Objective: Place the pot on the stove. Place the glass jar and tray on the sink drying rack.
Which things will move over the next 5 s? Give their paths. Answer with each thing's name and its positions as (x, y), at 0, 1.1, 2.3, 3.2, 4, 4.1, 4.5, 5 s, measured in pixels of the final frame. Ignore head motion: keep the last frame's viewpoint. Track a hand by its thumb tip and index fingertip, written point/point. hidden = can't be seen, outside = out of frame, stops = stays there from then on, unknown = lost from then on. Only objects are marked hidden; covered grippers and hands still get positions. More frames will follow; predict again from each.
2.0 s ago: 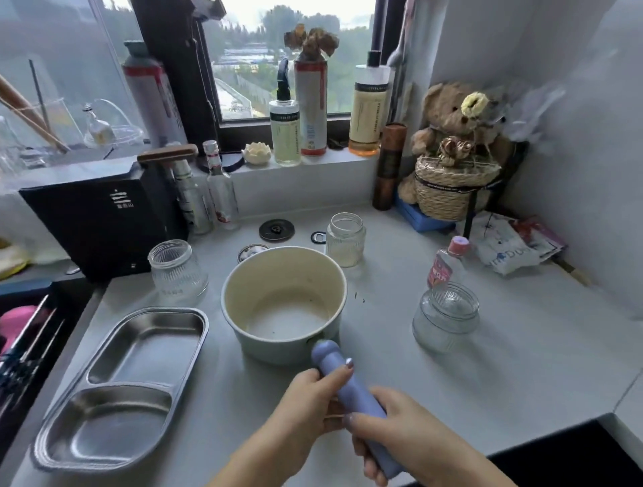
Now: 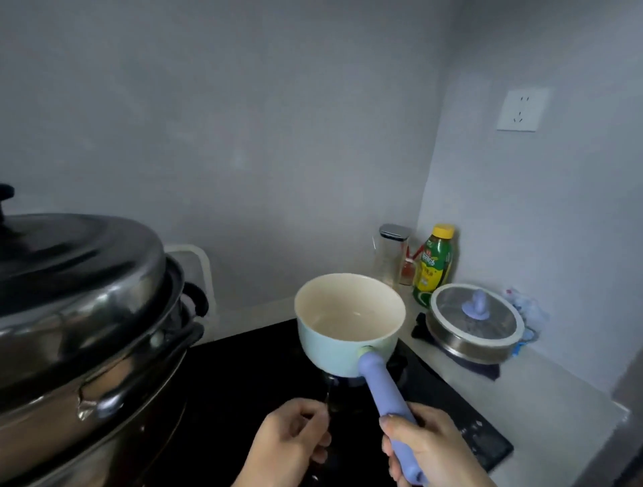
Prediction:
pale green pot with purple handle: (349, 324) (359, 317) (299, 397) hidden hidden hidden hidden hidden
left hand: (326, 413)/(331, 418) (301, 419)/(299, 402) outside unknown
right hand: (372, 428)/(382, 447) (417, 404)/(435, 421) outside unknown

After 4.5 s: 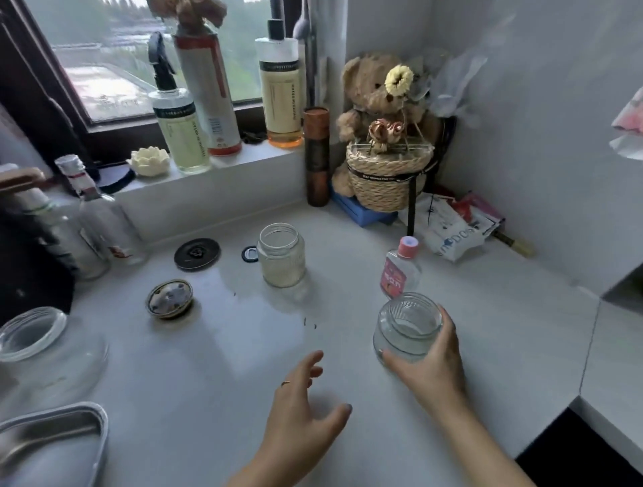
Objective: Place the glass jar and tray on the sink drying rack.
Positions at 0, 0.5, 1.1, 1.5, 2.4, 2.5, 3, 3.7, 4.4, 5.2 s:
wide ribbed glass jar: (407, 329) (148, 390) outside outside outside stops
tapered ribbed glass jar: (48, 356) (48, 356) (48, 356) (48, 356) (44, 352) (62, 345) outside outside outside hidden
left hand: (349, 400)/(324, 346) (192, 462)/(117, 369) outside outside (41, 381)/(8, 336) (72, 370)/(43, 326) outside outside outside (280, 333)/(242, 289)
right hand: (380, 356)/(430, 305) (94, 469)/(158, 341) outside outside (65, 438)/(72, 393) (73, 442)/(82, 398) (19, 465)/(20, 418) outside outside (314, 368)/(319, 335)

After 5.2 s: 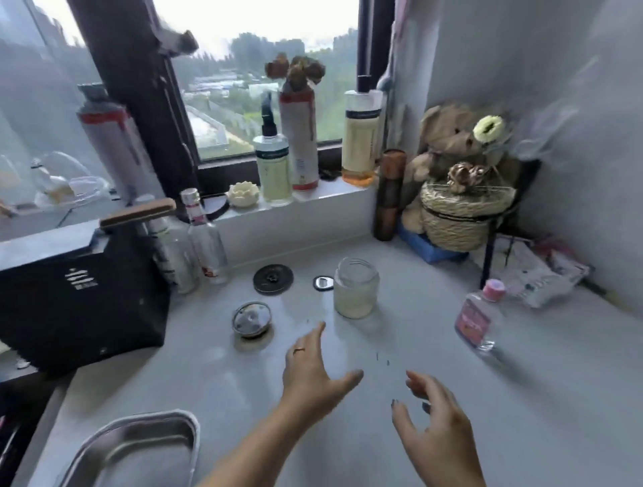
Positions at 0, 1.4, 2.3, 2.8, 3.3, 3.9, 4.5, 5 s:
yellowish glass jar: (356, 287) outside outside outside stops
steel two-compartment tray: (131, 457) (131, 457) (131, 457) outside outside outside outside outside
left hand: (358, 365)/(319, 317) outside outside outside outside outside outside outside
right hand: (392, 406)/(397, 373) outside/(169, 444) outside/(191, 462) (161, 485)/(164, 466) (181, 442)/(178, 437) outside outside outside/(127, 484)

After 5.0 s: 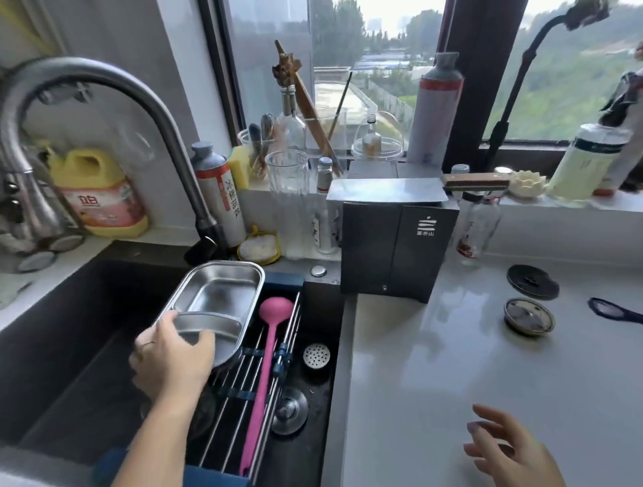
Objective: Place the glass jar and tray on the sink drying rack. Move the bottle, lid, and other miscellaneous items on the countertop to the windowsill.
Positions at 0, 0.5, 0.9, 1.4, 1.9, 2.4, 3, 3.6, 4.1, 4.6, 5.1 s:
steel two-compartment tray: (209, 313) (260, 287) stops
small bottle with pink cap and label: hidden outside outside outside (577, 270) (511, 232) (503, 238) stops
round black lid: (532, 281) (532, 281) (532, 281) (532, 281) (532, 281) (532, 281) (532, 281) (567, 265) outside (636, 200) (641, 202)
left hand: (201, 332)/(177, 313) (500, 397)/(488, 365) outside outside (530, 362)/(509, 332) (512, 309)/(509, 286) (517, 321)/(515, 296) (543, 304)/(544, 279) (600, 295)/(574, 271) (560, 304)/(545, 273) (566, 310)/(539, 276)
right hand: (469, 432)/(464, 417) outside outside outside (583, 275)/(583, 270) (514, 238)/(513, 225) (513, 256)/(536, 234) (552, 279)/(574, 247) (642, 213)/outside (618, 203)/outside (626, 208)/outside

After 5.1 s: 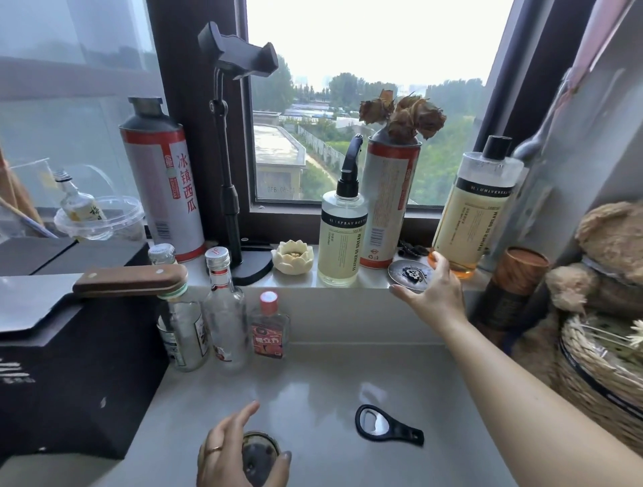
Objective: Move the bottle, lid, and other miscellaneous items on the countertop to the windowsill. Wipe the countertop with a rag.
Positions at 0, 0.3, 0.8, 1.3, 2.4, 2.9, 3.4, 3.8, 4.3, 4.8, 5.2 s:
small round brass-rimmed dish: (257, 458) (257, 458) (250, 467) (242, 461) outside (6, 241) (3, 247) stops
black bottle opener: (387, 427) (387, 427) (382, 425) (345, 416) (70, 236) (76, 250) stops
left hand: (293, 454)/(267, 400) (290, 484)/(249, 410) outside/(235, 427) outside/(218, 413) outside (15, 245)/outside outside unknown
right hand: (390, 286)/(433, 253) (402, 369)/(422, 337) (403, 430)/(403, 413) (373, 425)/(371, 415) (106, 234)/(120, 228) (98, 235)/(122, 218) outside unknown

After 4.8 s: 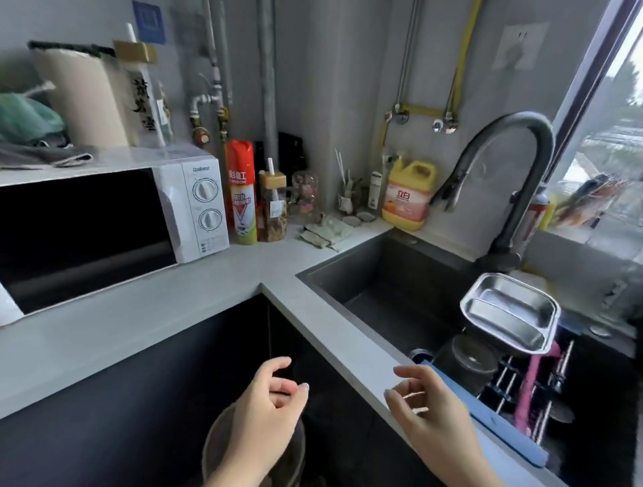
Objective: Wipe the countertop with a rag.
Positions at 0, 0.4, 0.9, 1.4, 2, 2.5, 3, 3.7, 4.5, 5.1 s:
light green rag: (325, 232) (325, 232) (327, 233) (376, 241) outside hidden hidden hidden hidden outside
left hand: (307, 385)/(298, 359) (326, 284)/(321, 273) (336, 238)/(312, 230) (378, 249)/(375, 243) outside unknown
right hand: (381, 395)/(387, 379) (363, 279)/(368, 272) (379, 275)/(386, 267) (396, 278)/(406, 273) outside unknown

